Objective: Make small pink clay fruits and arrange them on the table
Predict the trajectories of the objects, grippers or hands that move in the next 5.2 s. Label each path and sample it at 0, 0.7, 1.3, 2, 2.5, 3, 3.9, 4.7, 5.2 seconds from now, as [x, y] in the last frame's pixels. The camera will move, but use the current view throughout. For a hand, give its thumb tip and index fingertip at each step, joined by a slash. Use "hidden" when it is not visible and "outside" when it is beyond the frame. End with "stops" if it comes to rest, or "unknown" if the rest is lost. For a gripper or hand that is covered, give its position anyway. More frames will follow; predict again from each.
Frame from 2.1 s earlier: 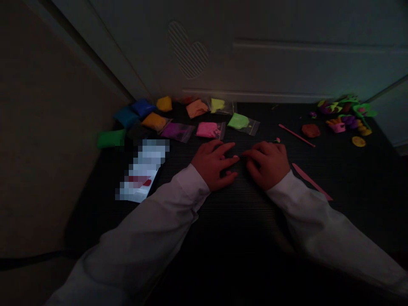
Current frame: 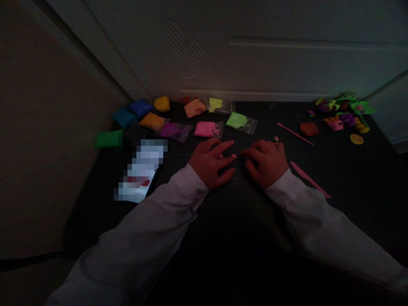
left hand: [232, 172]/[237, 158] [234, 173]/[238, 156] [234, 173]/[237, 156] [233, 173]/[237, 158] [219, 151]/[223, 141] [218, 148]/[221, 140] stops
right hand: [247, 159]/[242, 154] [247, 159]/[242, 154] [247, 159]/[242, 154] [250, 158]/[244, 152] [251, 167]/[247, 162] [243, 159]/[241, 155] [249, 162]/[242, 154] stops

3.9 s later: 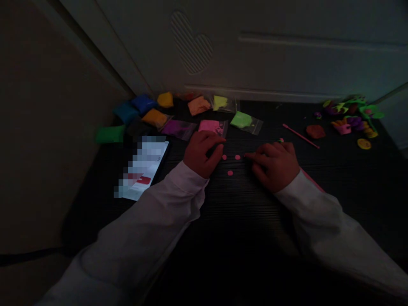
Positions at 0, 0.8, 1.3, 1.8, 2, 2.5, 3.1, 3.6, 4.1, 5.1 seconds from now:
right hand: [253, 164]/[245, 155] [251, 164]/[244, 157] [250, 165]/[245, 157] [254, 162]/[248, 155] [252, 162]/[247, 156] [249, 163]/[247, 160] [253, 164]/[247, 158] [250, 170]/[243, 159] [251, 172]/[242, 160] [252, 162]/[251, 158]

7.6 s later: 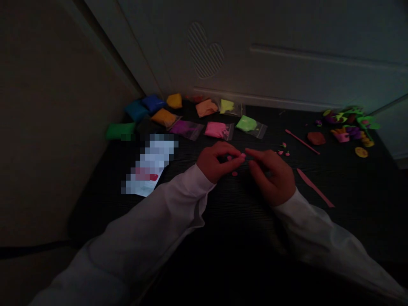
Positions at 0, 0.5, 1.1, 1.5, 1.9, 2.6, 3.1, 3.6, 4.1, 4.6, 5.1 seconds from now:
small pink clay disc: [243, 156] [247, 162] [246, 162] [247, 161] [248, 161] [247, 162] [246, 162] [246, 160] [247, 161] [246, 160] [238, 173]
left hand: [243, 162]/[243, 157] [239, 166]/[245, 163] [238, 160]/[242, 155] [243, 162]/[246, 160] [247, 165]/[246, 162] [245, 161]/[245, 161] [246, 163]/[244, 164] [242, 156]/[245, 161] [245, 161]/[245, 162] [243, 159]/[243, 160] [228, 169]/[233, 169]
right hand: [252, 166]/[244, 151] [253, 157]/[249, 164] [250, 162]/[249, 163] [250, 163]/[250, 162] [249, 164]/[249, 163] [247, 166]/[246, 166] [247, 167]/[246, 166] [249, 163]/[250, 163] [251, 161]/[249, 162] [248, 163]/[249, 163] [241, 174]/[241, 176]

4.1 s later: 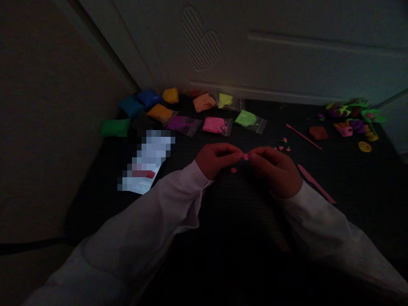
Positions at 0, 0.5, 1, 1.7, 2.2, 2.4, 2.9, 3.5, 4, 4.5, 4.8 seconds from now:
small pink clay disc: [246, 156] [245, 156] [237, 170] [236, 169] [237, 168] [237, 167] [238, 168] [233, 176] stops
small pink clay disc: [233, 170] [233, 170] [233, 170] [233, 170] [234, 169] [234, 169] [235, 169] [230, 178] stops
left hand: [244, 157]/[244, 158] [242, 155]/[242, 156] [227, 165]/[232, 165] [228, 171]/[233, 171] [229, 174]/[235, 172] [228, 172]/[234, 172] [228, 167]/[233, 165] [225, 161]/[231, 159] [225, 181]/[230, 179] [226, 186]/[234, 177] [224, 186]/[235, 177]
right hand: [250, 156]/[248, 157] [247, 159]/[248, 159] [240, 171]/[240, 173] [238, 169]/[240, 172] [238, 167]/[242, 169] [240, 167]/[242, 168] [241, 167]/[241, 169] [235, 176]/[235, 176] [246, 167]/[241, 164] [246, 169]/[239, 167] [245, 169]/[239, 168]

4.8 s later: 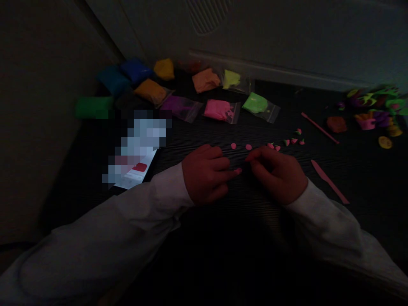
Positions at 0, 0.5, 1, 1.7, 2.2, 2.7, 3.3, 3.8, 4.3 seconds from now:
small pink clay disc: [249, 147] [249, 147] [249, 147] [249, 147] [249, 147] [249, 147] [248, 147] [249, 147] [248, 160]
left hand: [228, 183]/[241, 173] [229, 180]/[241, 171] [228, 169]/[233, 165] [222, 156]/[226, 152] [221, 155]/[226, 152] [222, 155]/[227, 152] [222, 155]/[227, 152] [222, 155]/[226, 153] [229, 168]/[232, 167]
right hand: [254, 164]/[246, 163] [262, 146]/[260, 140] [251, 148]/[250, 145] [236, 144]/[235, 142] [260, 142]/[260, 141] [252, 145]/[252, 145] [253, 145]/[252, 145] [253, 143]/[252, 145] [253, 155]/[251, 157]

